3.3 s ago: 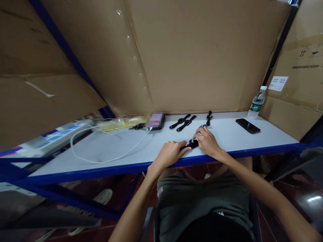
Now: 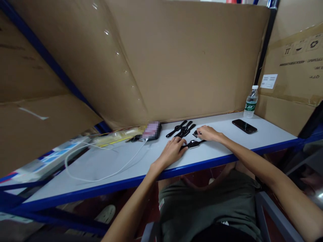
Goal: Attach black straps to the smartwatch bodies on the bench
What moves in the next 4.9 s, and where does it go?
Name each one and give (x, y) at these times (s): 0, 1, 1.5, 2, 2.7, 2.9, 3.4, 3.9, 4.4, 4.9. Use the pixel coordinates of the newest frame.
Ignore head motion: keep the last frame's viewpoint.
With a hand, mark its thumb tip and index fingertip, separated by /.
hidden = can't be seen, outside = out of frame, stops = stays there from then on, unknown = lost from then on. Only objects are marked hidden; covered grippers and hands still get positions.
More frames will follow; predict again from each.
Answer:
left hand: (186, 147)/(187, 144) (181, 148)/(183, 146) (181, 148)/(183, 146) (182, 148)/(184, 147) (181, 148)/(184, 147) (180, 148)/(184, 146) stops

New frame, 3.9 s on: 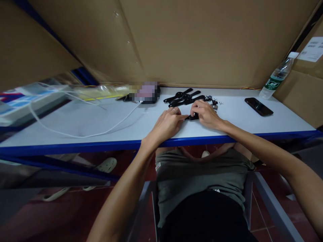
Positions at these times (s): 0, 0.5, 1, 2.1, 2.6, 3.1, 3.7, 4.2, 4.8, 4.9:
right hand: (197, 112)/(191, 116) (201, 114)/(187, 110) (201, 113)/(188, 110) (200, 115)/(186, 111) (202, 113)/(188, 109) (201, 111)/(190, 110) (193, 113)/(192, 112) (191, 114)/(191, 113) (191, 114)/(191, 116) (192, 114)/(191, 113)

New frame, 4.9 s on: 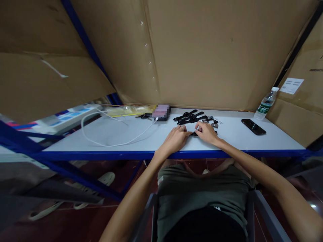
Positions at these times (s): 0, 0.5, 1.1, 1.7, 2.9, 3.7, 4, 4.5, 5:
black smartwatch with strap: (194, 134) (196, 133) (198, 133) (196, 133) (212, 133) (228, 123) stops
black smartwatch with strap: (186, 115) (186, 115) (186, 115) (186, 115) (186, 115) (189, 115) (184, 115) (197, 104) (209, 113)
left hand: (186, 135)/(193, 133) (186, 135)/(193, 133) (186, 135)/(192, 134) (186, 136)/(193, 134) (185, 136)/(189, 134) (187, 116)/(185, 115) (180, 120)/(178, 119) (193, 111)/(191, 113) (206, 120)/(202, 121)
right hand: (196, 131)/(195, 130) (195, 130)/(197, 130) (199, 125)/(201, 128) (204, 125)/(204, 125) (209, 123)/(208, 123) (224, 118)/(222, 118) stops

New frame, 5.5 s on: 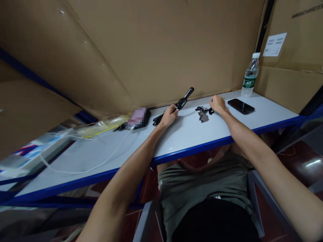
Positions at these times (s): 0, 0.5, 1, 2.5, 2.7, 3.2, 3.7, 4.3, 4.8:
black smartwatch with strap: (182, 103) (182, 129) stops
left hand: (179, 110)/(177, 112) (172, 136)/(172, 137) (173, 135)/(174, 135) stops
right hand: (212, 102)/(211, 103) (207, 102)/(207, 103) (205, 109)/(205, 109) (218, 104)/(217, 105) (216, 108)/(213, 106) (210, 112)/(210, 110) (206, 107)/(205, 108) (196, 115)/(196, 111) (200, 109)/(200, 107)

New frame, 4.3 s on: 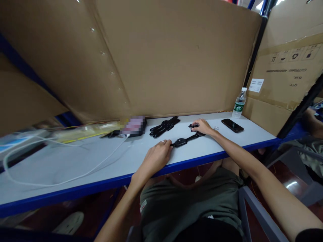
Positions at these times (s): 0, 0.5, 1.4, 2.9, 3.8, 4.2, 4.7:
right hand: (192, 129)/(192, 126) (196, 124)/(196, 123) (202, 123)/(199, 124) (216, 116)/(216, 115) (200, 124)/(204, 128) (201, 125)/(204, 126) (198, 127)/(200, 125)

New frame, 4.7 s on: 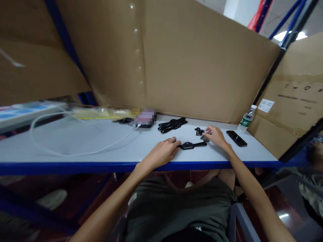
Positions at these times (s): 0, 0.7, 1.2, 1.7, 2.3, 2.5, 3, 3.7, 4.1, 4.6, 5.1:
small grey square watch part: (198, 133) (199, 132) (185, 135) (186, 142) stops
left hand: (177, 147)/(180, 148) (177, 147)/(179, 146) (173, 147)/(178, 144) (172, 146)/(177, 145) (172, 147)/(178, 145) (172, 147)/(178, 145) (174, 147)/(178, 146) (174, 147)/(178, 145) (174, 148)/(178, 145) (186, 160)/(187, 163) (187, 164)/(188, 166)
right hand: (203, 133)/(206, 132) (200, 135)/(203, 133) (184, 136)/(189, 135) (186, 142)/(189, 142) (185, 142)/(187, 143) (185, 143)/(187, 144) (185, 144)/(187, 144) (192, 131)/(190, 132) (193, 129)/(189, 129) (198, 173)/(184, 158) (195, 188)/(185, 162)

